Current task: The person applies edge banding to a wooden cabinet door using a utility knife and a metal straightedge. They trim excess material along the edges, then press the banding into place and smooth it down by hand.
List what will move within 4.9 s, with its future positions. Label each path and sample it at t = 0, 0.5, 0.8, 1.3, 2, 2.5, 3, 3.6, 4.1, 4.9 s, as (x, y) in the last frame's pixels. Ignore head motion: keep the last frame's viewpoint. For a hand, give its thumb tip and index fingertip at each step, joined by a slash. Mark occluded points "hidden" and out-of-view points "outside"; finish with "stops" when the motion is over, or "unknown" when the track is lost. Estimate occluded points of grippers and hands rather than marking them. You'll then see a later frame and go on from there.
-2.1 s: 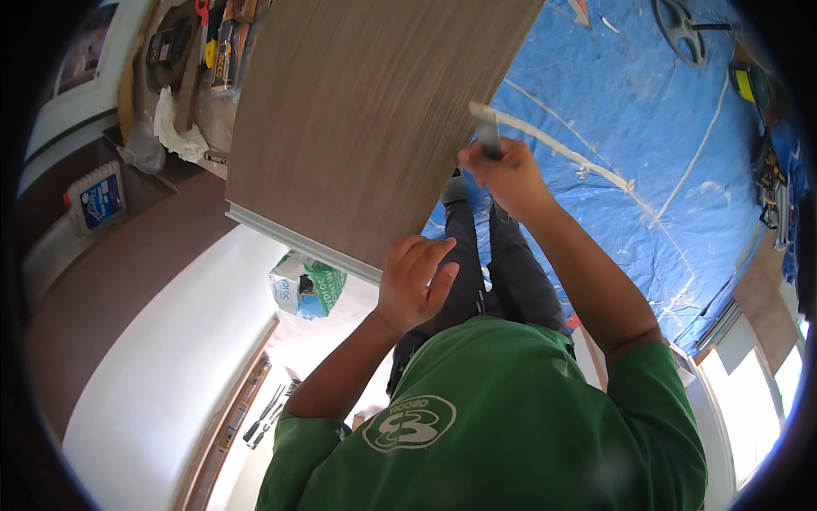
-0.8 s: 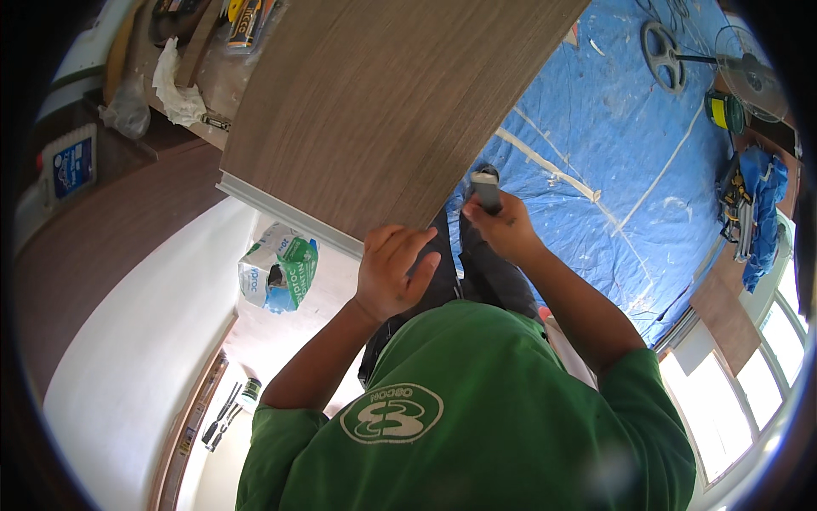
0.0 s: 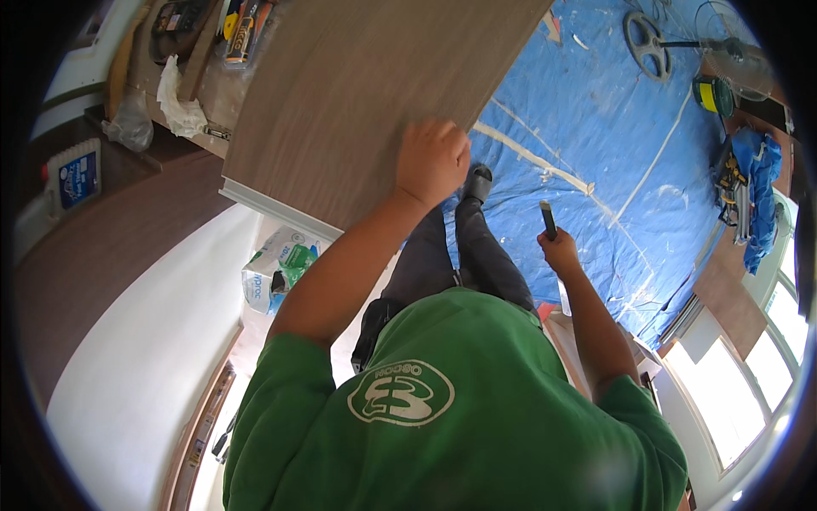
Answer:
flat metal ruler with taped tip: (554, 243) (546, 275) (530, 266) (426, 209) (451, 242) (466, 204) (451, 181) (467, 183) (471, 247) (459, 244)
left hand: (463, 146)/(455, 146) (382, 121)/(363, 91) (391, 127)/(370, 91) (387, 113)/(363, 76) (387, 107)/(362, 70) stops
right hand: (536, 236)/(542, 240) (528, 264)/(536, 270) (510, 258)/(517, 265) (398, 211)/(407, 219) (447, 217)/(445, 226) (450, 196)/(450, 202) (453, 188)/(456, 192) (445, 171)/(447, 181) (455, 222)/(459, 229) (487, 204)/(459, 212)

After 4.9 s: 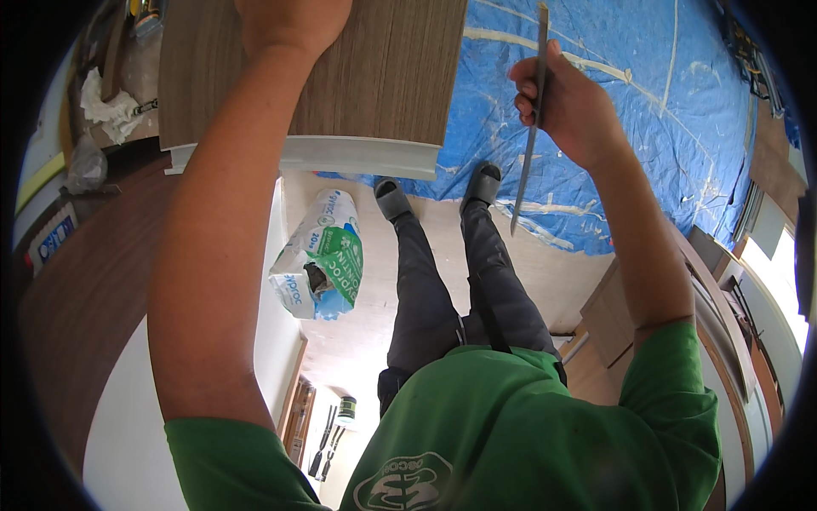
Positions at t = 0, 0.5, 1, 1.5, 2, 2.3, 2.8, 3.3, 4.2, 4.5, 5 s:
flat metal ruler with taped tip: (535, 118) (542, 105) outside (480, 24) (483, 54) (463, 37) (486, 19) (483, 19) (470, 32) (493, 153) (493, 154)
right hand: (553, 41)/(515, 72) (527, 45)/(506, 57) (490, 7)/(505, 22) (488, 36)/(485, 29) (488, 72)/(490, 70) (482, 55)/(483, 50) (491, 48)/(496, 48) (495, 51)/(493, 47) (475, 50)/(473, 42) (474, 155)/(461, 140) (480, 11)/(481, 16)

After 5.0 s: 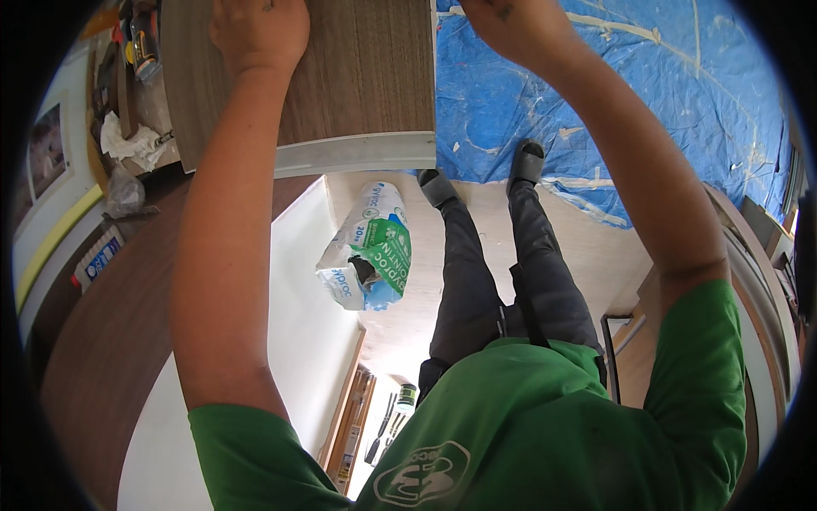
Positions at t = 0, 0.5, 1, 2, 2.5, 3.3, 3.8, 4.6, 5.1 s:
flat metal ruler with taped tip: (506, 132) (506, 133) (470, 128) (480, 112) (504, 134) outside (492, 89) outside outside
right hand: outside (489, 139)/(469, 121) (439, 141)/(448, 131) (443, 132)/(454, 135) (473, 104)/(483, 120) outside (486, 74)/(467, 60) (471, 4)/outside (476, 14)/outside

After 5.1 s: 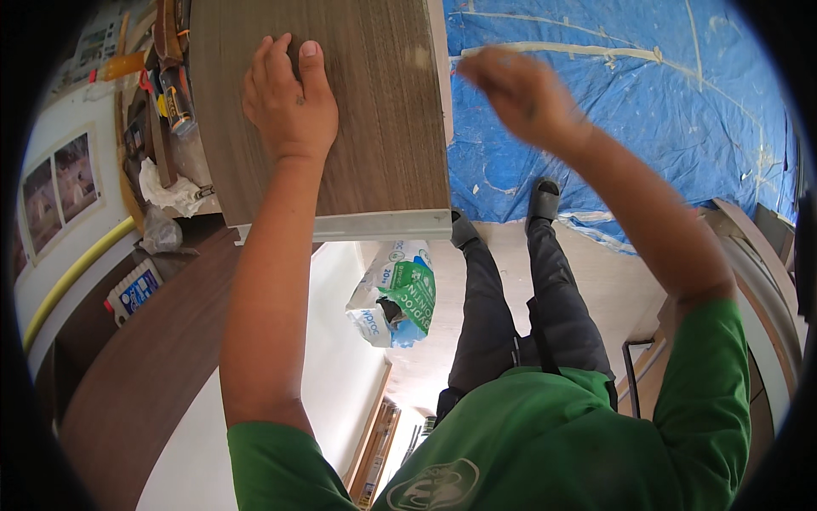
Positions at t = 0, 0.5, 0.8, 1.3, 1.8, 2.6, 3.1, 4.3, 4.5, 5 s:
flat metal ruler with taped tip: (485, 70) (497, 40) (510, 51) (518, 101) (486, 70) (476, 44) (474, 32) (491, 204) (472, 68) (500, 119)
right hand: (482, 87)/(461, 72) (466, 54)/(465, 46) (426, 2)/(442, 16) (474, 69)/(482, 69) (442, 60)/(458, 70) (444, 51)/(460, 56) (460, 45)/(460, 44) (479, 206)/(468, 190) (461, 78)/(460, 69) (474, 123)/(467, 110)

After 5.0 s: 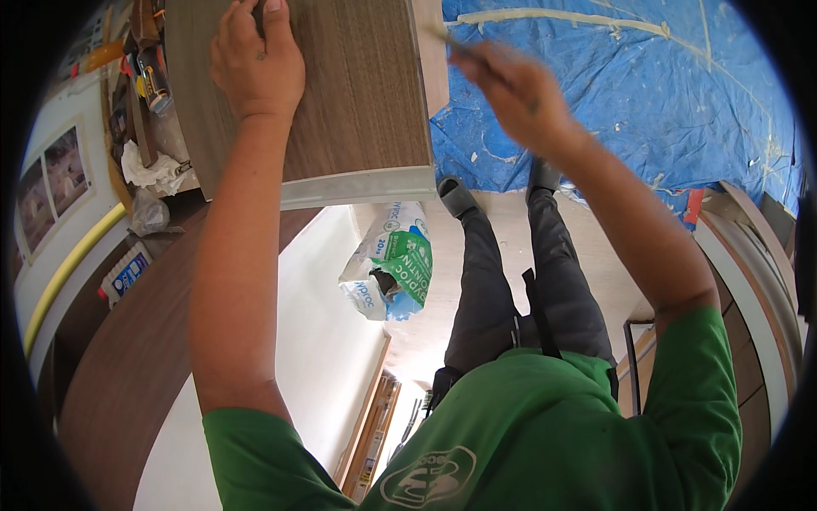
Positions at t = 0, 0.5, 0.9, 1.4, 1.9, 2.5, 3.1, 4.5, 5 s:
flat metal ruler with taped tip: (493, 70) (487, 134) (460, 85) (472, 139) (562, 187) (641, 235) (685, 253) (705, 244) (706, 124)
left hand: (276, 3)/outside (277, 1)/outside outside (274, 1)/(249, 4) outside (458, 147)/(433, 148) (426, 146)/(412, 152) (596, 235)/(570, 216) outside/(544, 44)
right hand: (463, 74)/(456, 61) (478, 142)/(465, 124) (412, 69)/(439, 91) (432, 156)/(451, 150) (525, 171)/(535, 176) (621, 229)/(628, 231) (671, 227)/(674, 232) (693, 251)/(696, 255) (715, 190)/(718, 188)

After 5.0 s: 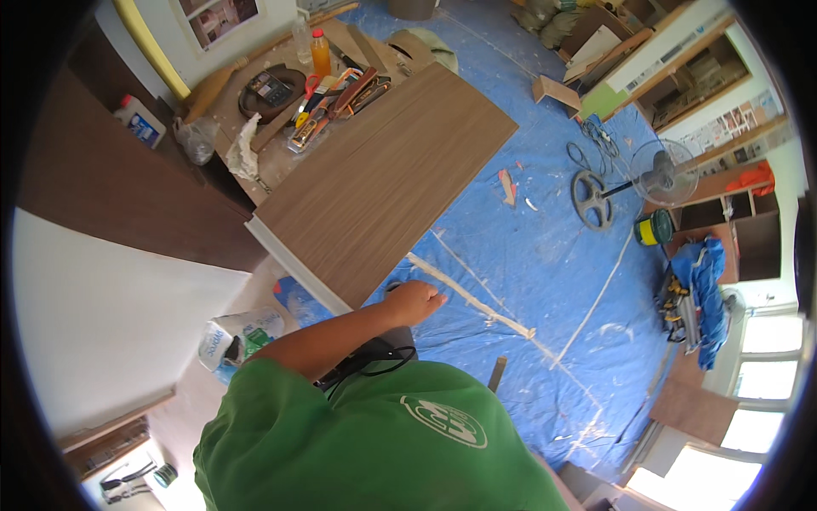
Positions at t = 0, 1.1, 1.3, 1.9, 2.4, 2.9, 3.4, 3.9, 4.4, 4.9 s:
flat metal ruler with taped tip: (495, 381) (505, 123) (467, 85) (324, 85) (324, 89) (326, 94) (335, 89) stops
large black and orange utility knife: (366, 96) (366, 96) (366, 96) (366, 96) (366, 96) (366, 96) (366, 96) (361, 108) (406, 76) (447, 61)
left hand: (448, 297)/(423, 306) (362, 145)/(344, 138) (363, 150)/(340, 148) (367, 139)/(343, 138) (368, 137)/(344, 137) (367, 141)/(344, 140) stops
right hand: (482, 413)/(486, 414) (505, 132)/(502, 123) (469, 90)/(460, 80) (330, 85)/(317, 83) (329, 89)/(315, 90) (334, 86)/(322, 84) (382, 98)/(370, 93) (382, 105)/(364, 99) (418, 75)/(404, 79) (469, 73)/(450, 82)

